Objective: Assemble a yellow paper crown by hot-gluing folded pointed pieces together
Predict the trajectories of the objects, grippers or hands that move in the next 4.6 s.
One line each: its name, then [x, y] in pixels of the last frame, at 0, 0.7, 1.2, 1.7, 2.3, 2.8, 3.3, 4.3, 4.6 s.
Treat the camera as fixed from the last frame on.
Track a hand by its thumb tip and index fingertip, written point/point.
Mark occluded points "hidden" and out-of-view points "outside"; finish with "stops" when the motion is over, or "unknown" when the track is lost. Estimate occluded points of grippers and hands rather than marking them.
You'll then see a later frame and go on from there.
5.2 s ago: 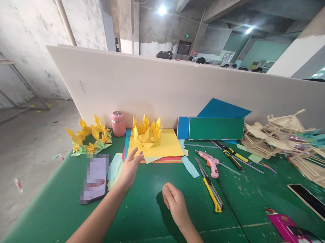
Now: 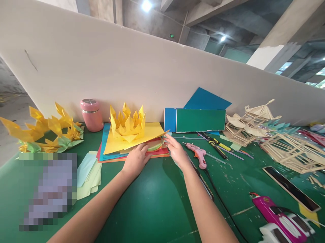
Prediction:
large pale yellow paper sheet: hidden hidden [163, 137] [159, 138] [165, 133] [172, 135] [218, 175] [109, 233] [109, 233]
left hand: [150, 153]/[151, 146] [147, 142]/[149, 139] [151, 146]/[154, 141] [148, 148]/[153, 141] [153, 147]/[154, 141] [143, 145]/[147, 142] [147, 149]/[147, 144] [124, 147]/[123, 151] [123, 146]/[123, 151]
right hand: [169, 145]/[162, 133] [162, 143]/[159, 146] [159, 139]/[161, 147] [163, 133]/[162, 140] [172, 131]/[169, 133] [185, 136]/[184, 135] [260, 155]/[251, 135] [122, 202]/[118, 194] [141, 152]/[133, 150]

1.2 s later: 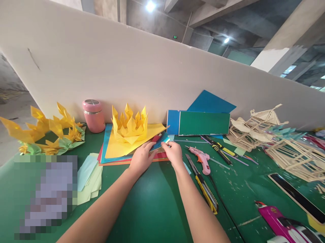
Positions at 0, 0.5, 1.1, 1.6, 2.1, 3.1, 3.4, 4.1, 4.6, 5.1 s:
large pale yellow paper sheet: [166, 140] [162, 141] [169, 136] [176, 139] [229, 187] outside stops
left hand: [153, 149]/[157, 144] [151, 151]/[155, 143] [156, 150]/[157, 144] [146, 148]/[149, 144] [149, 152]/[149, 146] [126, 149]/[125, 153] [125, 148]/[125, 153] [118, 151]/[122, 139] [117, 155]/[125, 141] [118, 157]/[125, 146]
right hand: [162, 142]/[164, 150] [167, 136]/[166, 144] [177, 135]/[173, 136] [191, 141]/[189, 139] [280, 169]/[270, 146] [124, 211]/[120, 201] [144, 155]/[136, 153] [140, 148]/[135, 146] [133, 149]/[133, 155] [137, 151]/[133, 154]

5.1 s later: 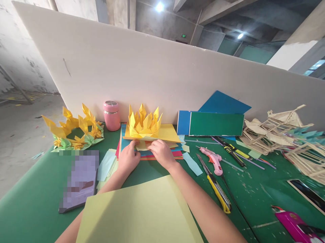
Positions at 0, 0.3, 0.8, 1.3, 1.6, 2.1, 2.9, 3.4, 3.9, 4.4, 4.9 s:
small pale yellow paper sheet: [143, 145] [149, 154] [156, 162] [167, 159] [166, 160] [172, 171] [155, 203] [150, 174] [144, 148] [148, 149] [167, 158]
left hand: [134, 152]/[139, 142] [133, 152]/[140, 145] [143, 157]/[152, 160] unknown
right hand: [150, 147]/[147, 150] [161, 156]/[154, 158] [162, 164]/[157, 168] [163, 164]/[157, 165] [168, 165]/[159, 169] [194, 182]/[189, 182] [178, 209]/[175, 211] [166, 167]/[176, 177] [155, 145]/[159, 141] [158, 142]/[162, 138] [181, 163]/[182, 160]

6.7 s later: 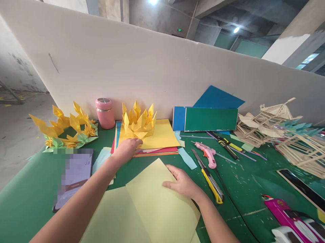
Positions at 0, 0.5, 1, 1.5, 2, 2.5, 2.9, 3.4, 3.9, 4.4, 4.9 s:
small pale yellow paper sheet: [161, 200] [156, 200] [151, 194] [150, 197] [150, 200] stops
left hand: [142, 148]/[143, 146] [131, 143]/[142, 144] [143, 148]/[142, 142] [144, 147]/[142, 147] [142, 143]/[143, 141] [140, 139]/[141, 144] [138, 137]/[140, 143] [137, 137]/[139, 142] [139, 140]/[140, 140] [147, 143]/[144, 143] [147, 139]/[144, 141]
right hand: [161, 184]/[156, 169] [157, 182]/[150, 165] [153, 168]/[146, 159] [151, 169]/[147, 164] [160, 144]/[156, 147] [159, 138]/[156, 140] [160, 142]/[156, 141] [165, 142]/[160, 139] [161, 142]/[158, 139] [169, 137]/[172, 127] [173, 131]/[176, 123]

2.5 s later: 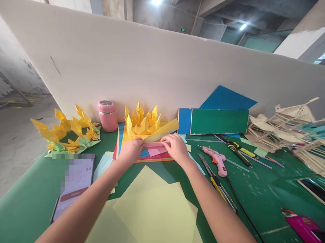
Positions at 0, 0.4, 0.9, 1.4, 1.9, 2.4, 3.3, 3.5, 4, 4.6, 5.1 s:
left hand: [144, 143]/[144, 148] [142, 141]/[143, 146] [140, 141]/[142, 146] [142, 144]/[143, 143] [151, 147]/[148, 147] [151, 143]/[147, 145] [154, 151]/[151, 145] [157, 153]/[151, 145] [156, 156]/[150, 147] [155, 158]/[153, 151] [154, 160]/[154, 161]
right hand: [163, 142]/[160, 144] [165, 146]/[160, 145] [169, 146]/[164, 142] [166, 146]/[162, 142] [174, 141]/[178, 130] [179, 134]/[182, 125] [179, 137]/[179, 126] [178, 139]/[177, 127] [182, 142]/[181, 133] [181, 139]/[181, 126] [181, 150]/[181, 137]

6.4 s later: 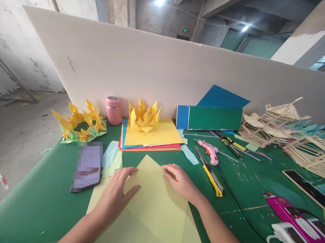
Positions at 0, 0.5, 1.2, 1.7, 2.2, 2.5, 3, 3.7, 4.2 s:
large pale yellow paper sheet: [140, 219] [142, 218] [144, 214] [151, 194] [156, 184] [162, 182] [171, 179] [183, 184] [175, 193]
small pale yellow paper sheet: [153, 197] [150, 208] [161, 204] [162, 171] [164, 150] [167, 150] [173, 150] [191, 166] [177, 189]
left hand: [135, 184]/[136, 175] [124, 209]/[133, 183] [149, 171]/[150, 179] [145, 152]/[144, 154] [145, 146]/[143, 145] [148, 146]/[148, 141] [150, 153]/[157, 143] [149, 148]/[150, 138] [147, 144]/[149, 140]
right hand: [164, 174]/[157, 172] [152, 201]/[152, 179] [163, 187]/[163, 178] [188, 154]/[180, 149] [193, 150]/[181, 148] [192, 156]/[178, 147] [185, 153]/[185, 148] [204, 163]/[205, 154] [196, 183]/[190, 174]

